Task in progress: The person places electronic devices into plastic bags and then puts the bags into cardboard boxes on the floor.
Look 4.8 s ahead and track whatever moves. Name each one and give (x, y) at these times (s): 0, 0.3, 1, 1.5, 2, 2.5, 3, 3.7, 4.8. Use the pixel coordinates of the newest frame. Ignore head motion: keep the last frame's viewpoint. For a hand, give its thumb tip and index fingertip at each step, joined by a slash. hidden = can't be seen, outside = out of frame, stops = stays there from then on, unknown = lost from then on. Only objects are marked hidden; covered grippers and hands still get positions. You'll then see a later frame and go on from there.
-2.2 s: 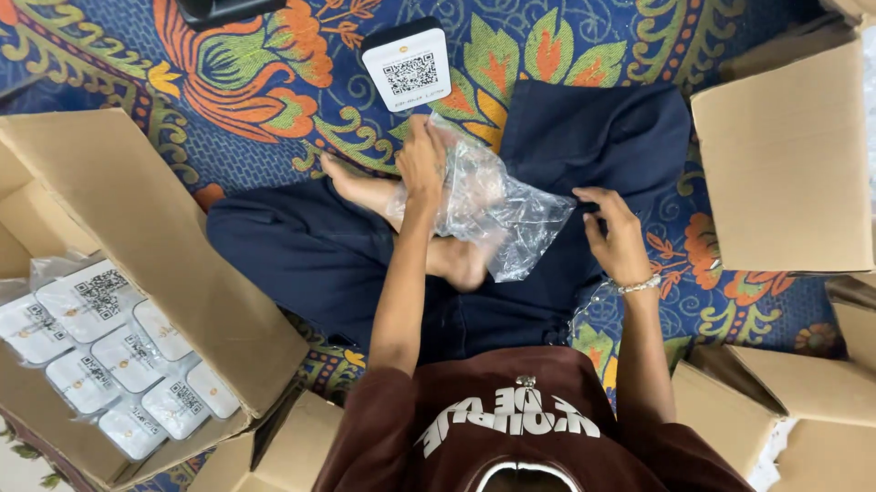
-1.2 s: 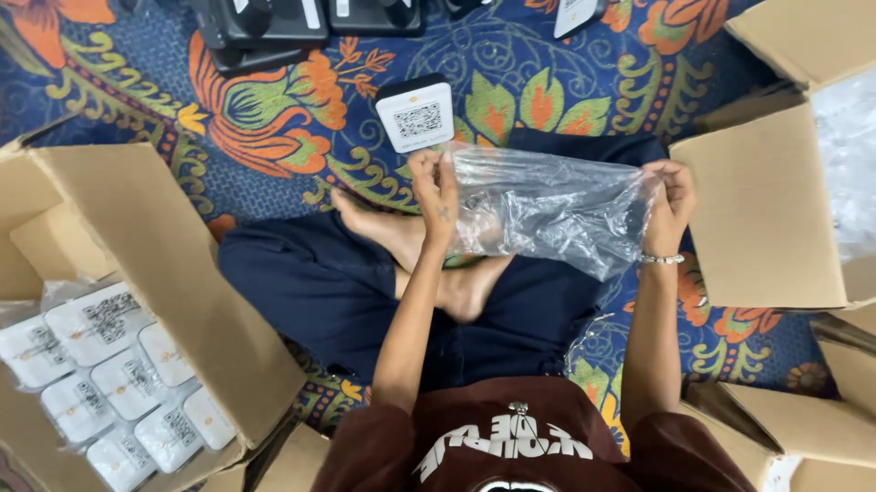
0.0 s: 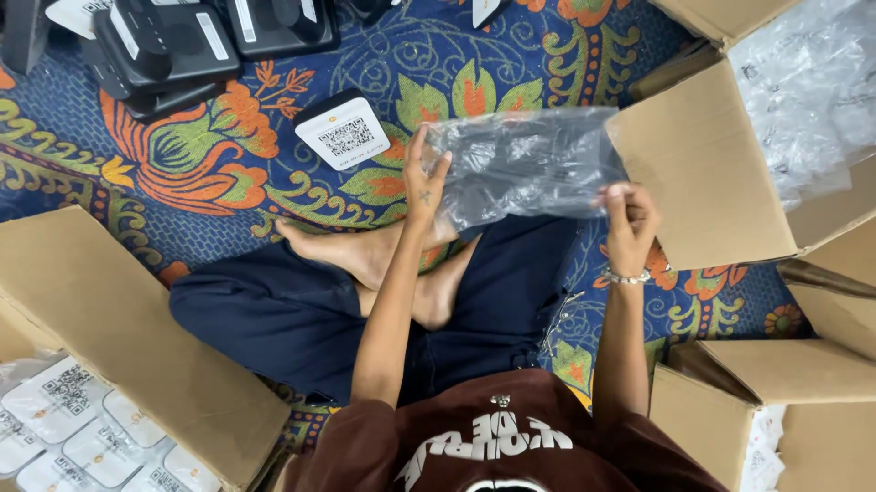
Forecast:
clear plastic bag: (523, 167) (520, 179) (519, 185) (520, 185) (521, 180) (504, 181) (380, 192) (263, 207) (183, 198)
left hand: (449, 156)/(424, 124) (434, 158)/(404, 136) (420, 209)/(405, 198) (424, 194)/(418, 192) (427, 175)/(425, 179) (406, 181)/(410, 189) (289, 234)/(294, 229) (144, 257)/(169, 261) (60, 301)/(82, 296)
right hand: (601, 192)/(597, 192) (609, 183)/(605, 187) (601, 186)/(593, 189) (569, 196)/(573, 206) (591, 172)/(582, 183) (589, 176)/(582, 186) (485, 133)/(481, 133) (336, 93)/(331, 97) (295, 9)/(286, 28)

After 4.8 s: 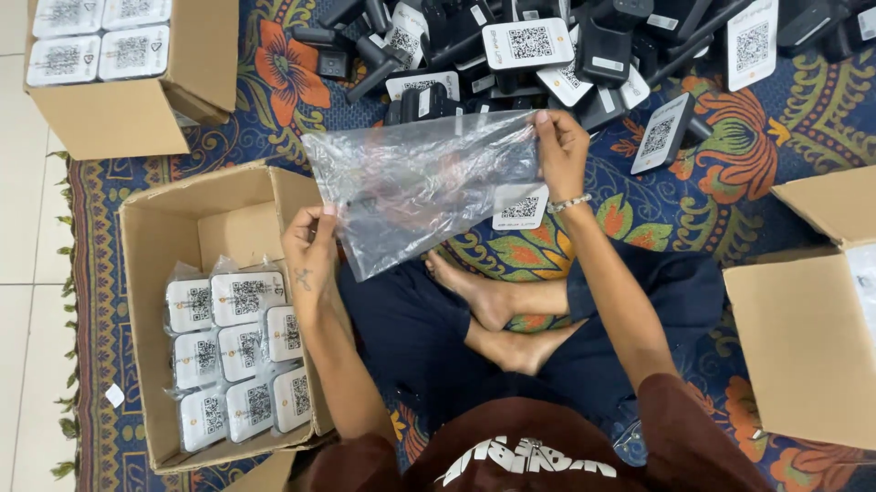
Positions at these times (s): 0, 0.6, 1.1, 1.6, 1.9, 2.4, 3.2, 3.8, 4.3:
clear plastic bag: (424, 184) (385, 201) (378, 203) (386, 233) (364, 192) (372, 215) (378, 234) (382, 242) (385, 223)
black device with white QR code face: (520, 206) (520, 206) (520, 206) (520, 206) (520, 206) (520, 206) (519, 212) (501, 201) (489, 219)
left hand: (328, 209)/(335, 215) (482, 249)/(466, 222) (479, 204)/(466, 166) (476, 201)/(474, 182) (464, 201)/(456, 171) (467, 175)/(450, 159) (442, 193)/(442, 184) (450, 200)/(444, 184) (463, 216)/(467, 180)
right hand: (541, 115)/(527, 124) (485, 154)/(476, 152) (477, 180)/(470, 177) (468, 194)/(467, 175) (468, 195)/(454, 154) (456, 185)/(450, 158) (529, 199)/(546, 193) (529, 205)/(512, 215) (519, 210)/(510, 208)

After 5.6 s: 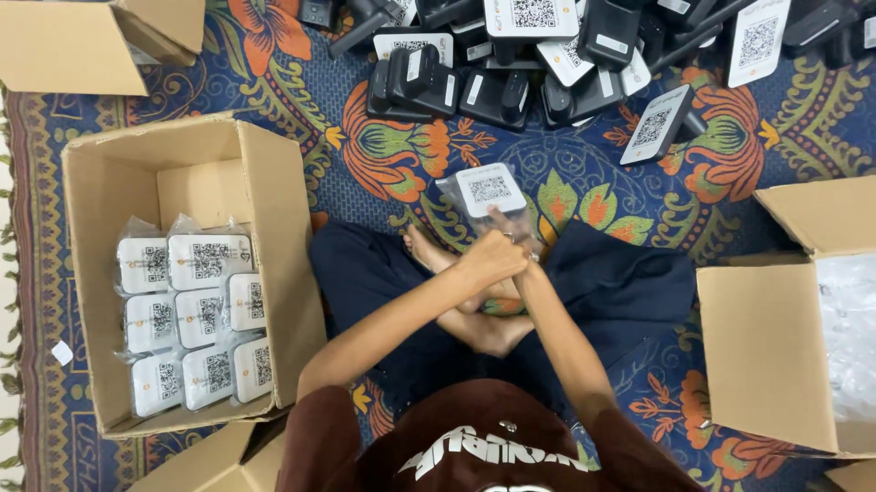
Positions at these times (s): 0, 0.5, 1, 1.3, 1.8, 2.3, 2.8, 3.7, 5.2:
clear plastic bag: (487, 202) (491, 190) (496, 197) (500, 177) (512, 190) (508, 190) (507, 204) (507, 235) (176, 210)
black device with white QR code face: (489, 193) (491, 183) (493, 187) (500, 177) (512, 187) (508, 187) (507, 201) (507, 236) (173, 212)
left hand: (517, 260)/(520, 249) (472, 233)/(484, 206) (460, 215)/(452, 199) (446, 194)/(440, 192) (481, 206)/(492, 174) (475, 180)/(489, 129) (469, 209)/(486, 161) (498, 233)/(502, 174) (211, 233)/(167, 201)
right hand: (496, 215)/(493, 202) (503, 212)/(494, 203) (553, 231)/(538, 186) (552, 180)/(556, 165) (536, 198)/(540, 180) (537, 181)/(541, 157) (541, 202)/(525, 173) (501, 227)/(514, 184) (270, 251)/(266, 197)

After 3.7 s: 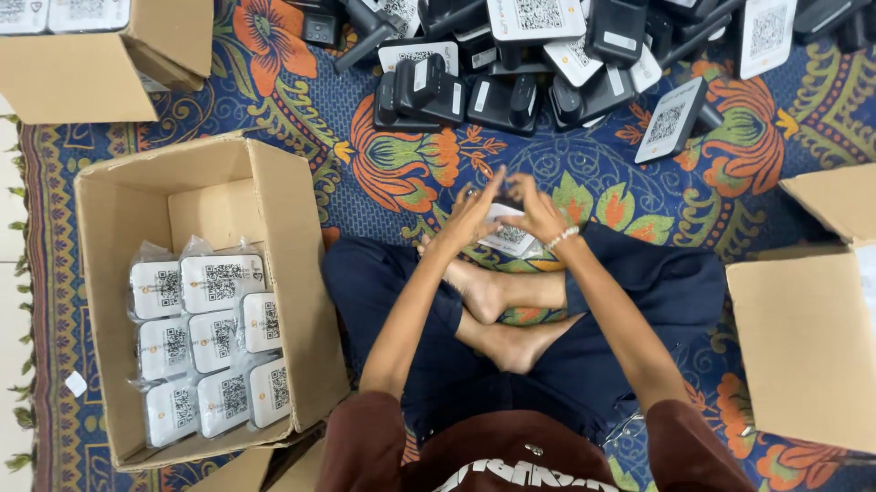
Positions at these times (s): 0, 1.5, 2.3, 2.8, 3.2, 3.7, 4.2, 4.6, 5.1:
clear plastic bag: (506, 228) (182, 221) (246, 263) (247, 271) (233, 264) (238, 265) stops
black device with white QR code face: (506, 230) (180, 222) (246, 264) (247, 272) (233, 266) (238, 266) stops
black device with white QR code face: (672, 120) (672, 120) (672, 120) (672, 120) (672, 120) (672, 120) (649, 125) (586, 179) (487, 213)
left hand: (498, 227)/(497, 169) (212, 247)/(167, 218) (253, 270)/(226, 261) (255, 281)/(222, 269) (239, 266)/(211, 271) (237, 202)/(191, 186) (502, 246)/(515, 228) (498, 252)/(516, 222) (518, 234)/(487, 207)
right hand: (500, 222)/(510, 177) (271, 261)/(264, 207) (310, 315)/(310, 310) (307, 315)/(307, 310) (304, 303)/(302, 296) (503, 223)/(510, 203) (649, 143)/(686, 132) (620, 146)/(636, 124) (497, 196)/(493, 182)

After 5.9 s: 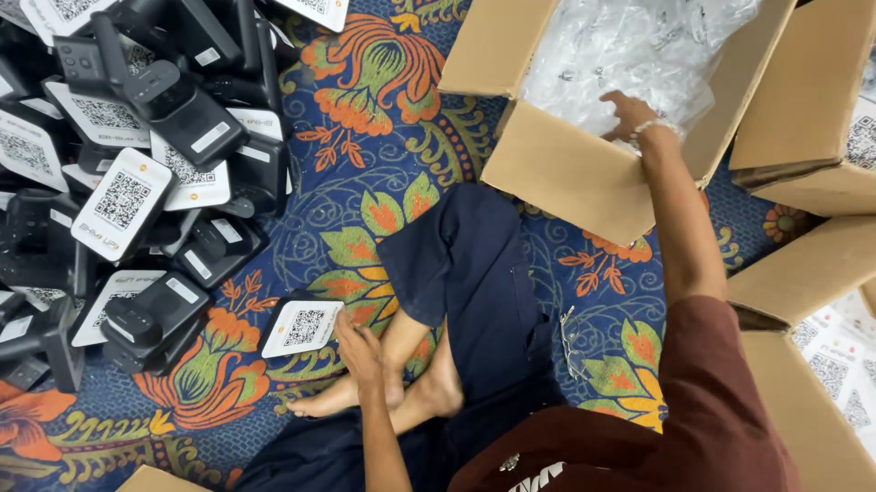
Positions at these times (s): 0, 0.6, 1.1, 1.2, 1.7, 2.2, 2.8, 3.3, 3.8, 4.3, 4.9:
clear plastic bag with recycling print: (632, 98) (684, 100) (339, 300) (350, 309) (325, 365) (335, 363) (314, 404) (347, 438) (370, 435) (308, 379) (305, 388)
left hand: (357, 324)/(341, 307) (366, 326)/(353, 308) (358, 328)/(276, 347) (343, 335)/(295, 333) (294, 411)/(270, 398) (310, 366)/(297, 346) (260, 422)/(237, 411) (254, 407)/(263, 386) (280, 401)/(283, 387) (216, 391)/(217, 387) (206, 411)/(207, 411)
right hand: (598, 142)/(599, 100) (723, 55)/(741, 44) (343, 277)/(350, 260) (346, 275)/(351, 258) (346, 276)/(346, 270) (345, 332)/(331, 297) (318, 359)/(303, 348) (328, 393)/(301, 388) (336, 395)/(312, 390) (327, 363)/(314, 324) (332, 331)/(329, 328)

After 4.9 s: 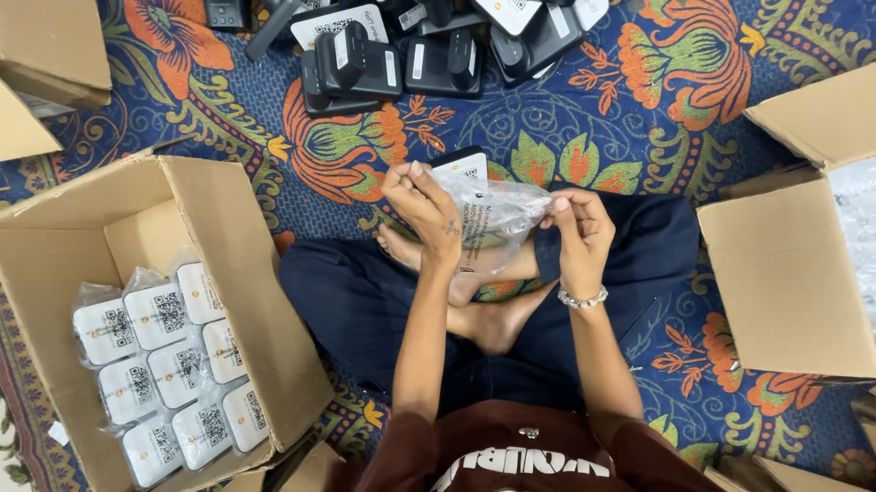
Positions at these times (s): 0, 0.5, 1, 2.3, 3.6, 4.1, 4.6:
clear plastic bag with recycling print: (490, 221) (525, 209) (528, 210) (501, 246) (473, 247) (513, 240) (512, 232)
left hand: (417, 166)/(411, 167) (492, 214)/(469, 196) (477, 216)/(477, 213) (448, 223)/(431, 219) (400, 190)/(399, 194) (413, 197)/(409, 196) (436, 207)/(425, 186)
right hand: (558, 201)/(554, 197) (582, 153)/(576, 156) (597, 152)/(595, 156) (539, 178)/(541, 179) (536, 250)/(536, 220) (593, 195)/(593, 187) (585, 181)/(590, 171)

